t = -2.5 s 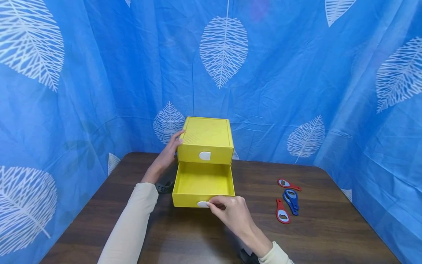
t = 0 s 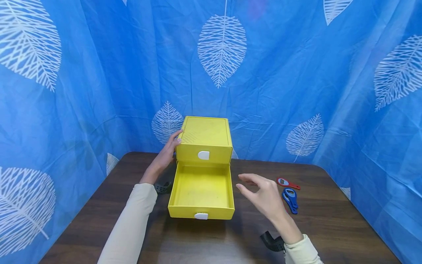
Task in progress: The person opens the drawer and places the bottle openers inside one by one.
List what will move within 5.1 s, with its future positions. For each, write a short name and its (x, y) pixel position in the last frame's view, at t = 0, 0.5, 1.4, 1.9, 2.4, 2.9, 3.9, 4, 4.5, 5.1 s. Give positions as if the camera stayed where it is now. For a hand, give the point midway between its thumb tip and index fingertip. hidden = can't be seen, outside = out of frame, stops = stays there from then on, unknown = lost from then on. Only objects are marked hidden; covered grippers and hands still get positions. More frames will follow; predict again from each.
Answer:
red bottle opener: (288, 184) (288, 184) (288, 184) (288, 184) (288, 184) (287, 183) (288, 182) (288, 182) (286, 174) (280, 163)
right hand: (240, 183) (264, 171) (297, 174) (305, 183) (303, 187) (301, 187) (301, 187) (301, 186) (299, 178) (295, 167)

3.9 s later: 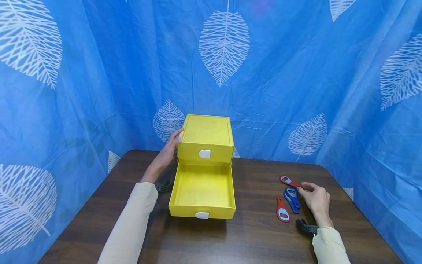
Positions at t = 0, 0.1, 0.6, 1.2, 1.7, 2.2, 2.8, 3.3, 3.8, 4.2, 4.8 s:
red bottle opener: (290, 183) (290, 182) (288, 173) (283, 162) (273, 156) (254, 157) (224, 169) (203, 180) (199, 187) (197, 191) (197, 195)
right hand: (303, 187) (303, 186) (302, 178) (298, 167) (290, 161) (271, 163) (239, 173) (215, 183) (208, 187) stops

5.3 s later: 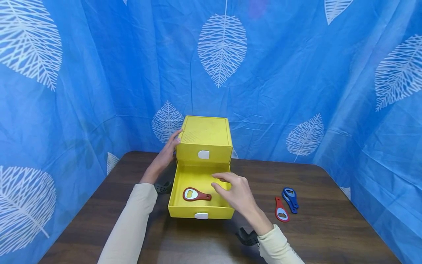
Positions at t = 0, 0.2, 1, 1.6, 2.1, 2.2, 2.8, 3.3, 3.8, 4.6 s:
red bottle opener: (281, 210) (281, 210) (281, 210) (281, 210) (281, 210) (281, 210) (280, 210) (280, 211) (277, 207) (262, 191)
right hand: (213, 182) (218, 181) (251, 179) (274, 182) (279, 189) (279, 191) (278, 199) (277, 200) (272, 193) (259, 178)

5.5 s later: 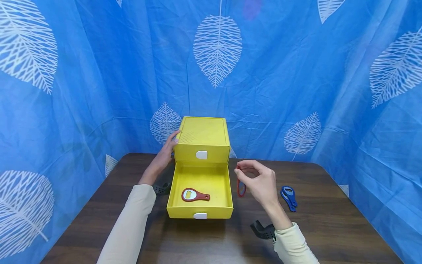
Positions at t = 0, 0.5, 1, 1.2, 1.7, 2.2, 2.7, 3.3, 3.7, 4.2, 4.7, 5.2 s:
red bottle opener: (241, 183) (228, 185) (221, 185) (222, 185) (221, 186) (214, 189) stops
right hand: (238, 169) (227, 169) (220, 173) (220, 174) (220, 174) (221, 173) (220, 179) (216, 197) (210, 214) (206, 220) (206, 217) (206, 207)

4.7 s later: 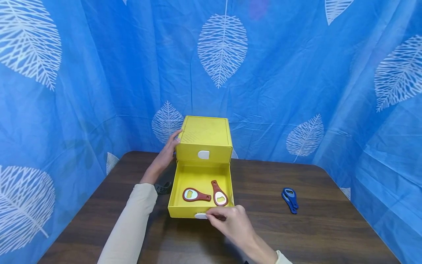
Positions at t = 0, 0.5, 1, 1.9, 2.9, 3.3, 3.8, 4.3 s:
yellow drawer with white handle: (202, 192) (202, 188) (202, 183) (203, 176) (202, 170) stops
right hand: (208, 218) (208, 208) (208, 197) (207, 183) (208, 170) (208, 170) (207, 179) (206, 184)

